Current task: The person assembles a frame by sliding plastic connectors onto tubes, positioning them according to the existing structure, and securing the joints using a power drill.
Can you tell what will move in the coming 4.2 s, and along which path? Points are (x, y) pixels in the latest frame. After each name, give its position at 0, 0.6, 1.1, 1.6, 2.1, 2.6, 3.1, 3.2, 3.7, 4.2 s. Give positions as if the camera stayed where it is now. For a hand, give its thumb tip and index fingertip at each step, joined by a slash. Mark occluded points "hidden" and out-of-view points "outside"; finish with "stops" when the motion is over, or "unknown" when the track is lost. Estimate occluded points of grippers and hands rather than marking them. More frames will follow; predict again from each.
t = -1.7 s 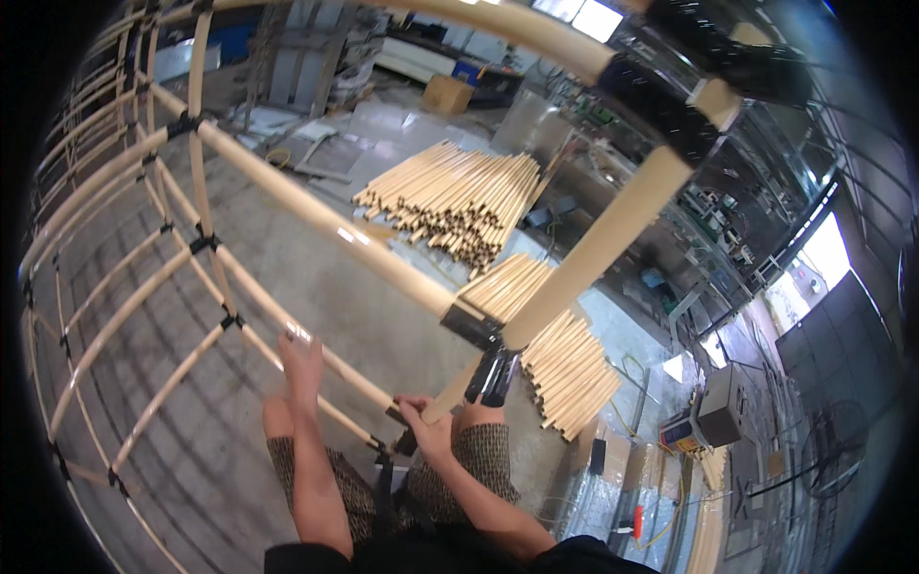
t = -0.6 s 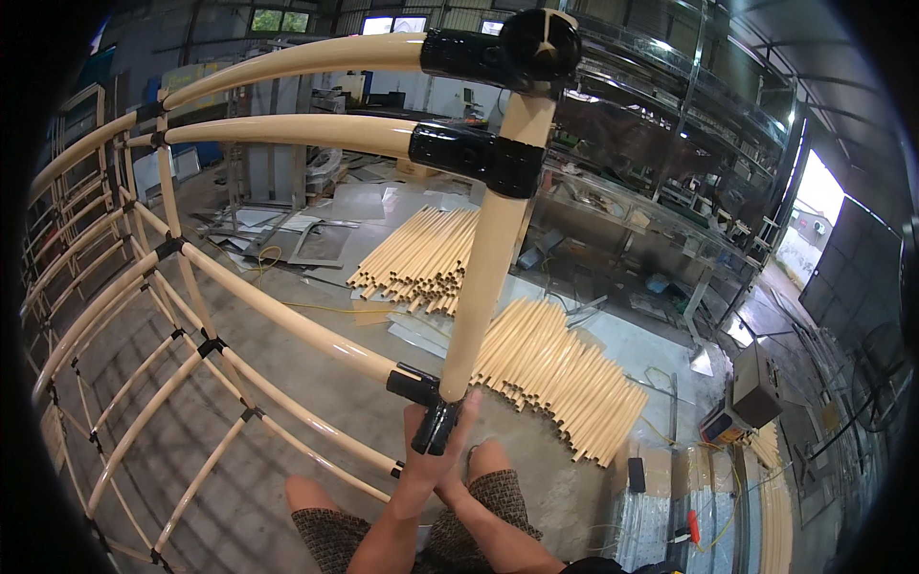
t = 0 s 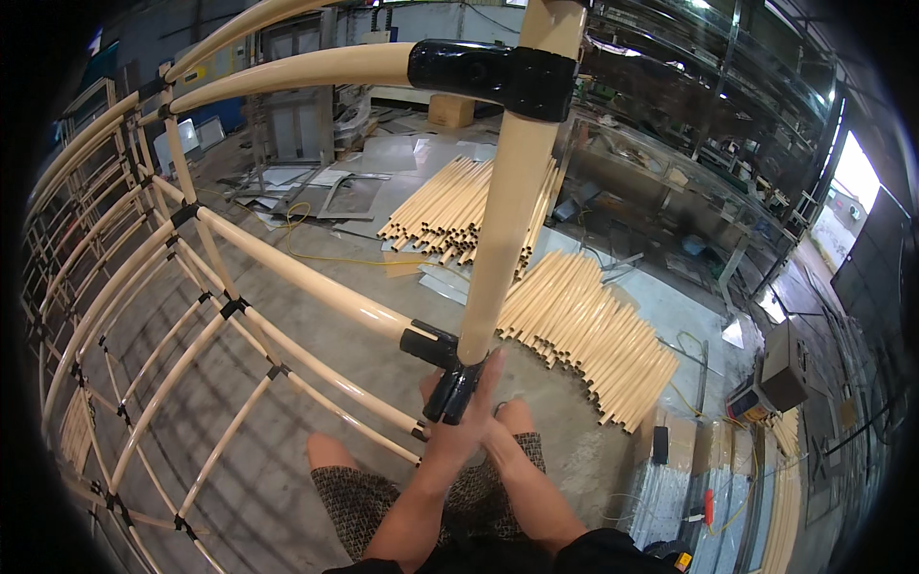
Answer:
beige tube frame with black connectors: (273, 265) (271, 269) (276, 268) (274, 335) (306, 344) (178, 312) (162, 341) (173, 350) (199, 347) (381, 201)
left hand: (498, 369)/(487, 362) (513, 380)/(478, 392) (507, 358)/(483, 377) (410, 366)/(395, 368) (405, 371)/(394, 382) (460, 387)/(447, 405) (443, 373)/(438, 391) (441, 369)/(439, 390) (433, 398)/(423, 410) (571, 370)/(527, 390)
right hand: (433, 406)/(432, 402) (440, 408)/(439, 411) (430, 415)/(432, 399) (395, 409)/(402, 407) (580, 476)/(597, 464) (561, 444)/(569, 434) (569, 422)/(575, 418) (571, 417)/(577, 414) (495, 369)/(499, 366) (413, 374)/(412, 371)

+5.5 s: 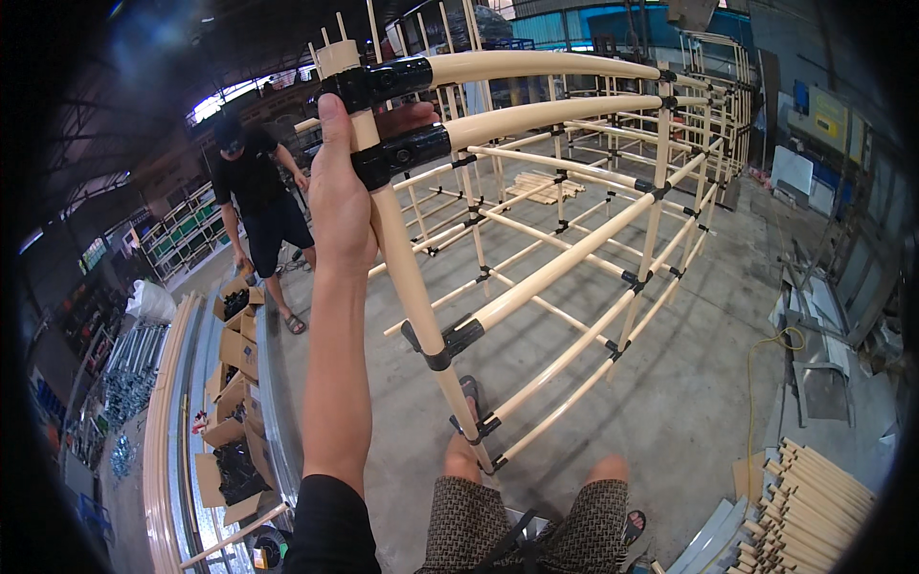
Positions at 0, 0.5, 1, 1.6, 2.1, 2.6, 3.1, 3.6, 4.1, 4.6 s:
teal cordless drill: hidden (645, 556) hidden hidden (718, 444) (725, 300) (686, 142) (678, 149) (693, 106) (694, 94)
beige tube frame with black connectors: (524, 244) (536, 252) (510, 256) (508, 222) (519, 252) (509, 240) (486, 239) (478, 247) (487, 249) (501, 244)
left hand: (334, 98)/(405, 99) (425, 140)/(402, 123) (412, 167)/(417, 147) (317, 164)/(383, 120) (372, 129)/(383, 94) (397, 145)/(405, 106) (403, 142)/(417, 106) (359, 114)/(410, 109) (353, 109)/(405, 123) (356, 105)/(408, 120)
right hand: outside (622, 571)/(632, 573) (628, 570)/(647, 568) (628, 547)/(643, 546) (756, 486)/(779, 478) (681, 307)/(696, 289) (568, 151)/(590, 147) (556, 166)/(583, 159) (588, 146)/(601, 114) (600, 153)/(585, 111)

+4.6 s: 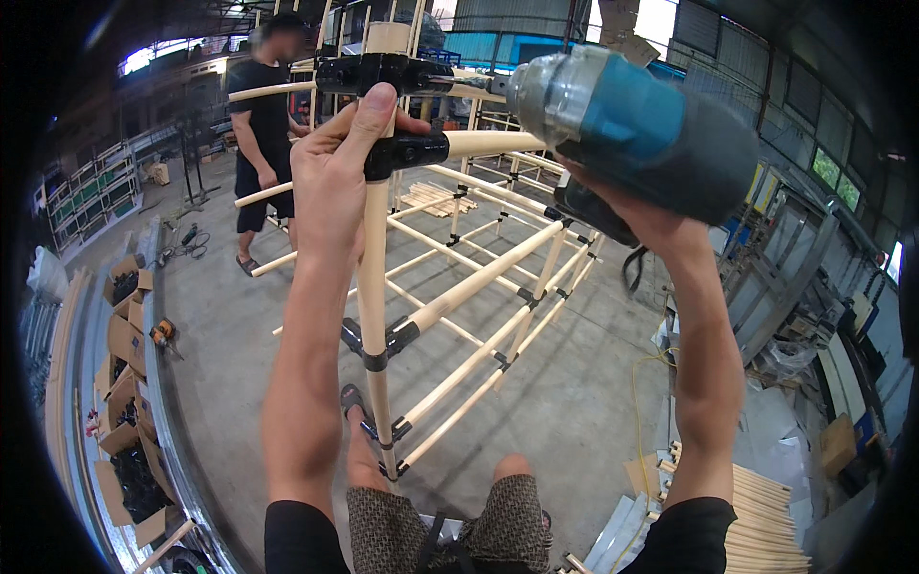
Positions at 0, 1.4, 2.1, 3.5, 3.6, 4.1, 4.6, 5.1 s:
teal cordless drill: (626, 143) (609, 156) (603, 157) (611, 155) (604, 168) (609, 262) (546, 382) (504, 429)
left hand: (377, 89)/(408, 118) (362, 94)/(396, 117) (360, 96)/(398, 110) (354, 116)/(394, 111) (354, 123)/(398, 118) (354, 157)/(387, 164) (344, 162)/(381, 191) (345, 163)/(377, 190)
right hand: (564, 187)/(561, 152) (543, 173)/(554, 167) (541, 173)/(556, 157) (545, 182)/(558, 157) (536, 186)/(554, 165) (549, 276)/(560, 244) (504, 387)/(515, 373) (471, 432)/(484, 416)

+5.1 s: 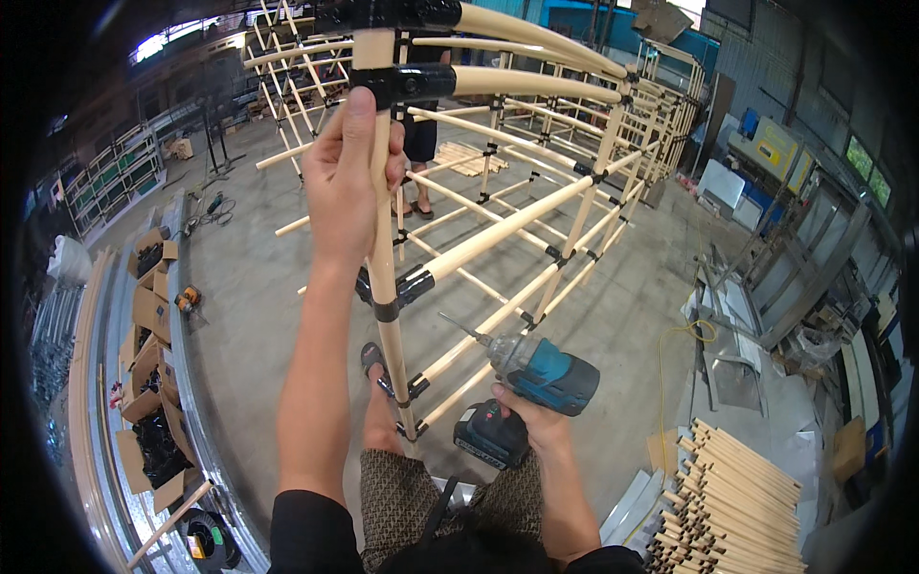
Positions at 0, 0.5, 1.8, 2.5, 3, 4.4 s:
teal cordless drill: (528, 390) (528, 411) (449, 490) (445, 489) (437, 492) (433, 492)
beige tube frame with black connectors: (474, 208) (471, 237) (410, 349) (392, 337) (383, 335) (375, 337)
left hand: (358, 99)/(395, 127) (349, 101)/(382, 126) (383, 457)/(386, 441) (396, 420)/(406, 438) (397, 424)/(404, 439) (424, 429)/(405, 435)
right hand: (494, 391)/(508, 376) (495, 409)/(508, 400) (454, 472)/(451, 477) (445, 471)/(440, 476) (439, 473)/(432, 478) (435, 474)/(428, 479)

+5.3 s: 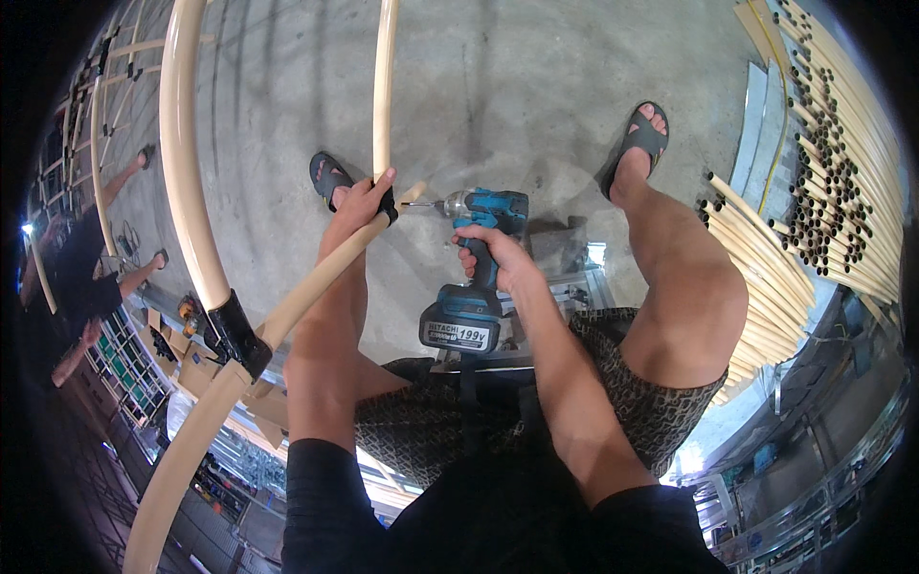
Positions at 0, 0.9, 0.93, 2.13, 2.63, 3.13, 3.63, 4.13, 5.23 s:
teal cordless drill: (480, 258) (474, 260) (475, 260) (474, 260) (474, 256) (478, 250) (475, 245) (483, 238) (420, 298)
beige tube frame with black connectors: (198, 215) (200, 217) (200, 217) (226, 211) (235, 215) (264, 195) (237, 191) (199, 214) (101, 227)
left hand: (391, 170)/(387, 194) (394, 161)/(398, 169) (394, 161)/(398, 169) (398, 161)/(399, 166) (398, 161)/(400, 164) (395, 162)/(397, 159) (230, 256)/(272, 237) (188, 286)/(228, 268) (225, 236)/(243, 292)
right hand: (461, 228)/(459, 239) (456, 230)/(456, 240) (456, 230)/(456, 241) (454, 230)/(458, 240) (455, 229)/(458, 239) (461, 225)/(458, 235) (461, 221)/(459, 230) (442, 255)/(456, 224) (400, 323)/(399, 287)

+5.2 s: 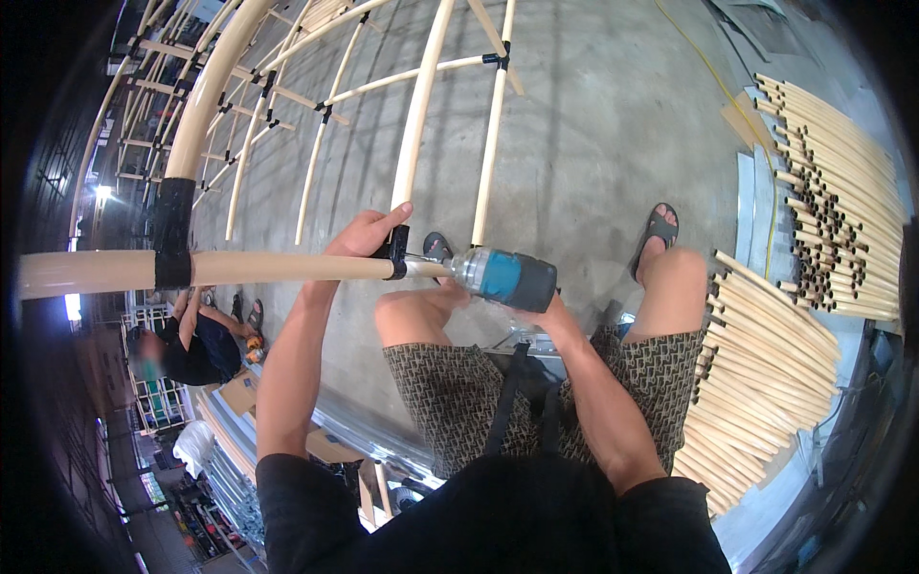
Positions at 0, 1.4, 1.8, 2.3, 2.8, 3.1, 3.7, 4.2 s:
teal cordless drill: (503, 280) (500, 272) (502, 272) (499, 276) (504, 271) (507, 269) (523, 267) (532, 240)
beige tube frame with black connectors: (345, 158) (351, 143) (356, 141) (346, 144) (341, 146) (343, 134) (257, 97) (220, 107)
left hand: (408, 205)/(396, 247) (404, 231)/(382, 252) (404, 231)/(380, 251) (404, 226)/(378, 254) (404, 225)/(383, 254) (408, 222)/(383, 254) (257, 218)/(282, 211) (154, 265)/(212, 202)
right hand: (486, 296)/(491, 270) (473, 292)/(478, 270) (473, 291)/(479, 269) (476, 293)/(483, 264) (478, 289)/(483, 264) (479, 288)/(484, 261) (499, 284)/(506, 259) (507, 248)/(513, 236)

